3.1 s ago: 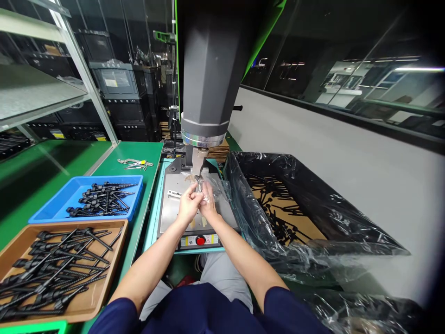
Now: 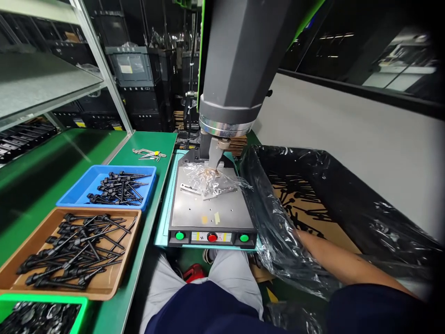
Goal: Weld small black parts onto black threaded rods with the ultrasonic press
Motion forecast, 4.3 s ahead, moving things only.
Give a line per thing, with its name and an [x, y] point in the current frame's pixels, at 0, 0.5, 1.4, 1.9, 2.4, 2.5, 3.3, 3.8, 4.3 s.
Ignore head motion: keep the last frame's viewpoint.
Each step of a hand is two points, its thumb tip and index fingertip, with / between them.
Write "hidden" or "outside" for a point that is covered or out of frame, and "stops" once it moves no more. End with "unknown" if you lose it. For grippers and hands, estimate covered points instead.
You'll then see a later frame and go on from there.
black threaded rod: hidden hidden [258, 230] [219, 230] [218, 229] [218, 229] [214, 229] [215, 231] [226, 234]
small black cap: hidden hidden [208, 218] [214, 219] [213, 219] [213, 219] [210, 218] [210, 219] [219, 216]

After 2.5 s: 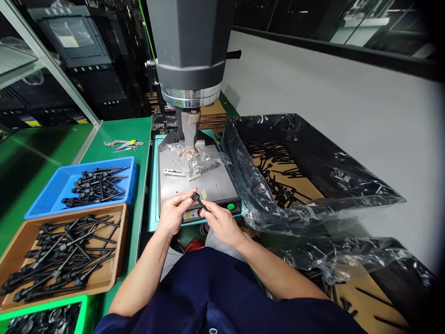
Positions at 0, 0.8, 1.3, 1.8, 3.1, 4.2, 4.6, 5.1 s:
clear plastic film strip: [195, 161] [195, 161] [195, 161] [195, 161] [192, 156] [208, 162] [213, 154] [227, 153]
black threaded rod: [202, 205] [199, 205] [200, 207] [212, 208] [191, 159] hidden hidden hidden
left hand: [193, 200]/[193, 193] [191, 198]/[190, 194] [194, 203]/[193, 198] [188, 190]/[188, 186] [183, 151]/[174, 145] [206, 173]/[184, 159] stops
right hand: [205, 212]/[198, 202] [200, 214]/[196, 204] [200, 216]/[197, 206] [205, 189]/[200, 190] [189, 150]/[189, 151] [226, 149]/[225, 146] [238, 128]/[230, 131] [259, 141]/[257, 140]

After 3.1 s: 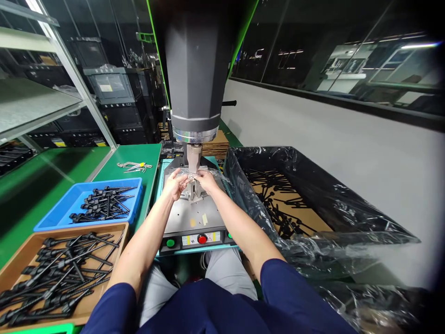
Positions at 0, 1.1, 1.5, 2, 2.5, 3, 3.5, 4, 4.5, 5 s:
clear plastic film strip: [195, 180] [210, 186] [215, 179] [228, 179] [224, 183] stops
left hand: [188, 175]/[180, 169] [208, 197]/[187, 182] [208, 197]/[187, 179] [210, 197]/[189, 180] [207, 197]/[188, 185] [197, 192]/[183, 181] [169, 211]/[161, 205] [171, 242]/[160, 231] [170, 242]/[161, 232] [177, 224]/[173, 217]
right hand: [193, 174]/[193, 175] [227, 176]/[227, 173] [238, 157]/[231, 159] [258, 170]/[256, 169] [263, 179]/[265, 182] [262, 184]/[266, 185] [243, 217]/[243, 214] [234, 234]/[241, 222] [234, 235]/[242, 222] [236, 231]/[241, 223]

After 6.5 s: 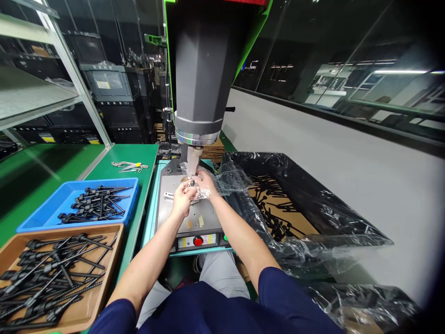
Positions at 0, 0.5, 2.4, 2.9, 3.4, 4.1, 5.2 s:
clear plastic film strip: [216, 185] [206, 190] stops
black threaded rod: [193, 184] [196, 217] hidden hidden hidden hidden hidden
small black cap: [192, 182] [200, 207] hidden hidden hidden hidden hidden
black threaded rod: hidden hidden hidden hidden [287, 276] [201, 252] [194, 231]
small black cap: hidden hidden hidden [122, 264] [184, 224] [188, 234] [188, 212]
left hand: [198, 188]/[192, 182] [183, 195]/[178, 192] unknown
right hand: [194, 178]/[194, 173] [199, 208]/[199, 206] unknown

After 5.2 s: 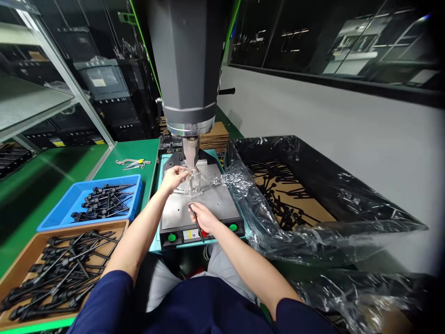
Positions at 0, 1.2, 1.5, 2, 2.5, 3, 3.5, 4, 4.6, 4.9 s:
left hand: [190, 172]/[187, 170] [184, 165]/[176, 157] [186, 165]/[177, 158] [187, 168]/[178, 160] [189, 174]/[178, 167] [189, 173]/[178, 169] [173, 202]/[169, 198] [169, 237]/[163, 224] stops
right hand: [189, 205]/[188, 206] [193, 169]/[192, 169] [191, 170]/[191, 171] [190, 170]/[190, 168] [213, 172]/[209, 171] [211, 191]/[207, 190] [235, 217]/[232, 213] [234, 228]/[242, 217] stops

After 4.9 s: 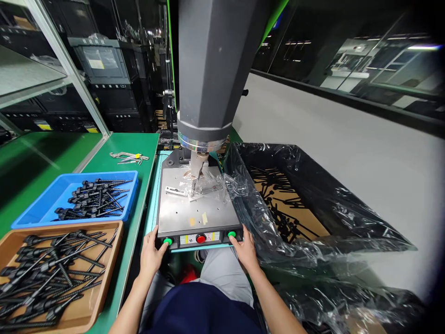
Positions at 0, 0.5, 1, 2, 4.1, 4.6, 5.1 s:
clear plastic film strip: [209, 184] [209, 184] [209, 183] [207, 183] [200, 183] stops
left hand: [166, 241]/[157, 226] [174, 199]/[171, 194] [192, 178]/[188, 176] [185, 182]/[179, 176] outside unknown
right hand: [232, 235]/[241, 223] [239, 228]/[240, 223] [197, 205]/[194, 195] [196, 215]/[196, 208] unknown

